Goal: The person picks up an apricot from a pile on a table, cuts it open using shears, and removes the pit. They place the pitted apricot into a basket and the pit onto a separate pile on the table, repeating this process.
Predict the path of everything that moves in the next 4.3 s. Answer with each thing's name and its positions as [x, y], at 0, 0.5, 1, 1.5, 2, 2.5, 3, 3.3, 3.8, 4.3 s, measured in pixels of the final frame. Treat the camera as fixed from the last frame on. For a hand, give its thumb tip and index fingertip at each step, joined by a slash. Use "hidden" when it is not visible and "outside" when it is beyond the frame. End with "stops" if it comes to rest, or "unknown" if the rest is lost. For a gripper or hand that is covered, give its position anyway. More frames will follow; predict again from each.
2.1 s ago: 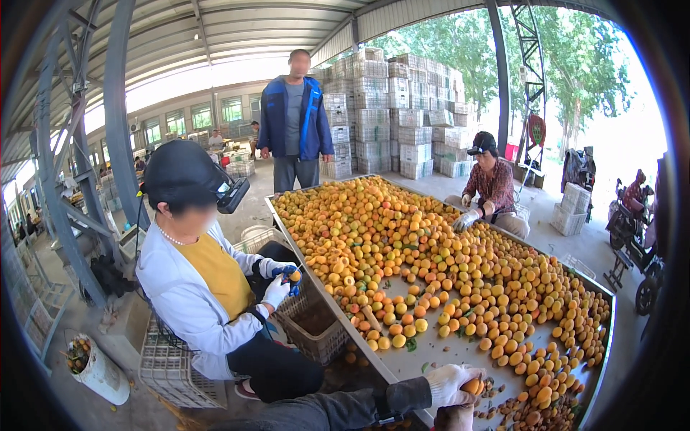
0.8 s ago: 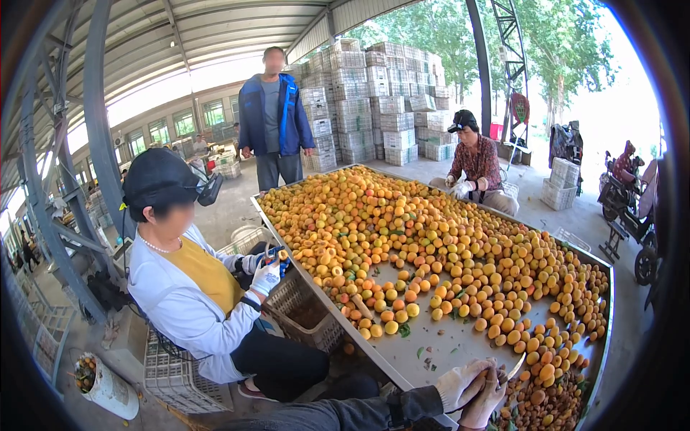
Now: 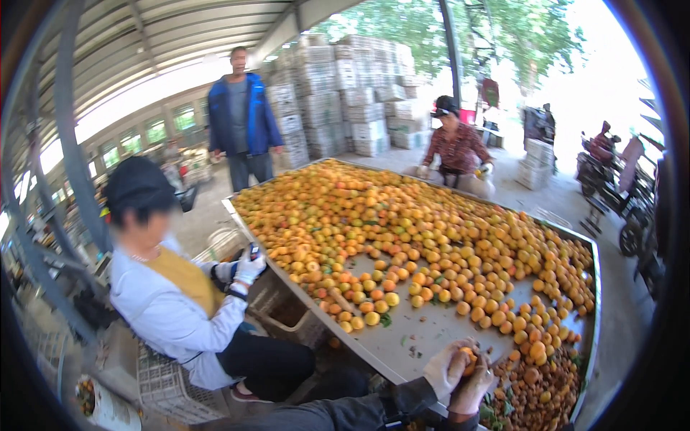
red-handled cutting tool: [485, 369] [484, 368] [480, 368] [475, 367] [471, 367] [478, 362] [476, 369] [482, 367] [479, 364] [515, 373]
orange apricot: [466, 359] [461, 356] [454, 357] [449, 359] [446, 359] [427, 344] [445, 370] [448, 369] [447, 374] [444, 384]
left hand: [462, 352]/[468, 345] [445, 342]/[458, 340] [436, 343]/[452, 343] [432, 344]/[448, 346] [429, 346]/[445, 347] [419, 334]/[433, 337] [446, 371]/[445, 367] [449, 379]/[445, 371] [448, 371]/[450, 367] [446, 385]/[450, 380]
right hand: [480, 357]/[470, 354] [484, 357]/[474, 357] [477, 356]/[468, 355] [470, 358]/[463, 357] [468, 357]/[460, 357] [469, 355]/[465, 354] [467, 363]/[462, 359] [466, 362]/[463, 361] [462, 360]/[462, 355] [518, 358]/[520, 349]

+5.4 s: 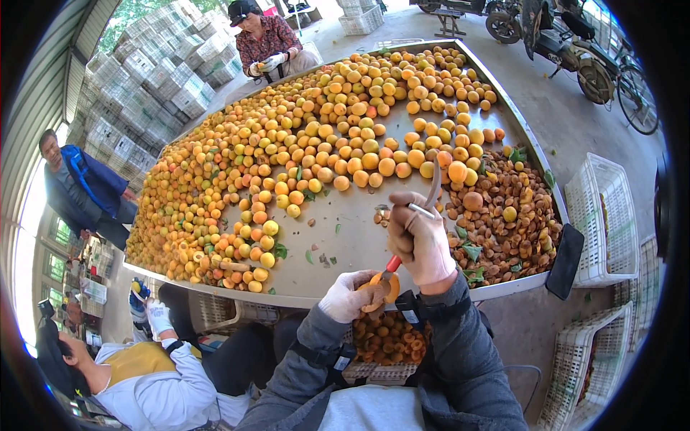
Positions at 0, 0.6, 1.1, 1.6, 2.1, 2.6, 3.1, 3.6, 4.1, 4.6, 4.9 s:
red-handled cutting tool: [417, 219] [382, 229] [397, 230] [405, 225] [470, 222] [420, 238] [379, 242] [373, 261] [404, 255] [406, 246] [418, 230]
orange apricot: [383, 289] [361, 254] [367, 246] [346, 263] hidden hidden hidden hidden hidden hidden hidden
orange apricot: hidden hidden hidden hidden hidden [288, 203] [355, 241] [347, 239] [374, 240] [373, 228] [391, 232]
left hand: [380, 288]/[389, 277] [372, 265]/[356, 235] [374, 255]/[365, 229] [336, 258]/[349, 244] [316, 233]/[311, 221] [307, 206]/[301, 195] [358, 253]/[353, 227] [335, 245]/[348, 224] [379, 250]/[369, 222] [385, 237]/[371, 203] [377, 212]/[383, 210]
right hand: [400, 211]/[391, 199] [362, 250]/[364, 239] [374, 250]/[374, 230] [398, 231]/[398, 218] [480, 185]/[464, 175] [399, 240]/[394, 233] [371, 248]/[371, 240] [365, 269]/[360, 261] [390, 256]/[385, 260] [390, 252]/[386, 247] [400, 226]/[396, 220]

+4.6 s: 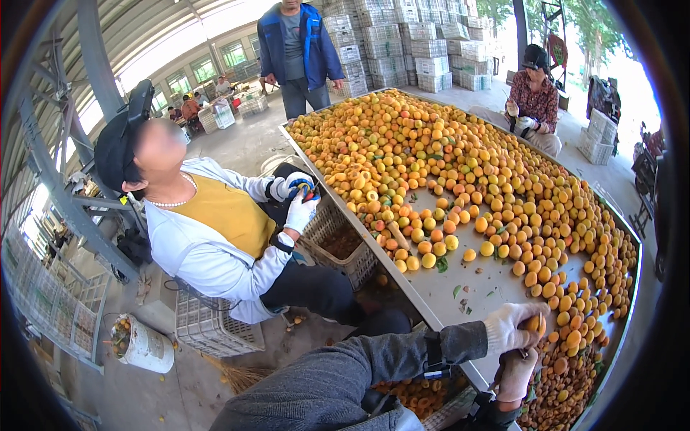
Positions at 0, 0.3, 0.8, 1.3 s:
red-handled cutting tool: [521, 351] [542, 350] [543, 347] [535, 352]
orange apricot: [533, 323] [531, 336] [530, 340] [520, 329]
left hand: [533, 336]/[545, 308] [541, 317]/[541, 318] [520, 354]/[543, 331] [517, 326]/[530, 310]
right hand: [510, 345]/[511, 340] [540, 337]/[538, 331] [529, 335]/[531, 333] [533, 338]/[530, 331]

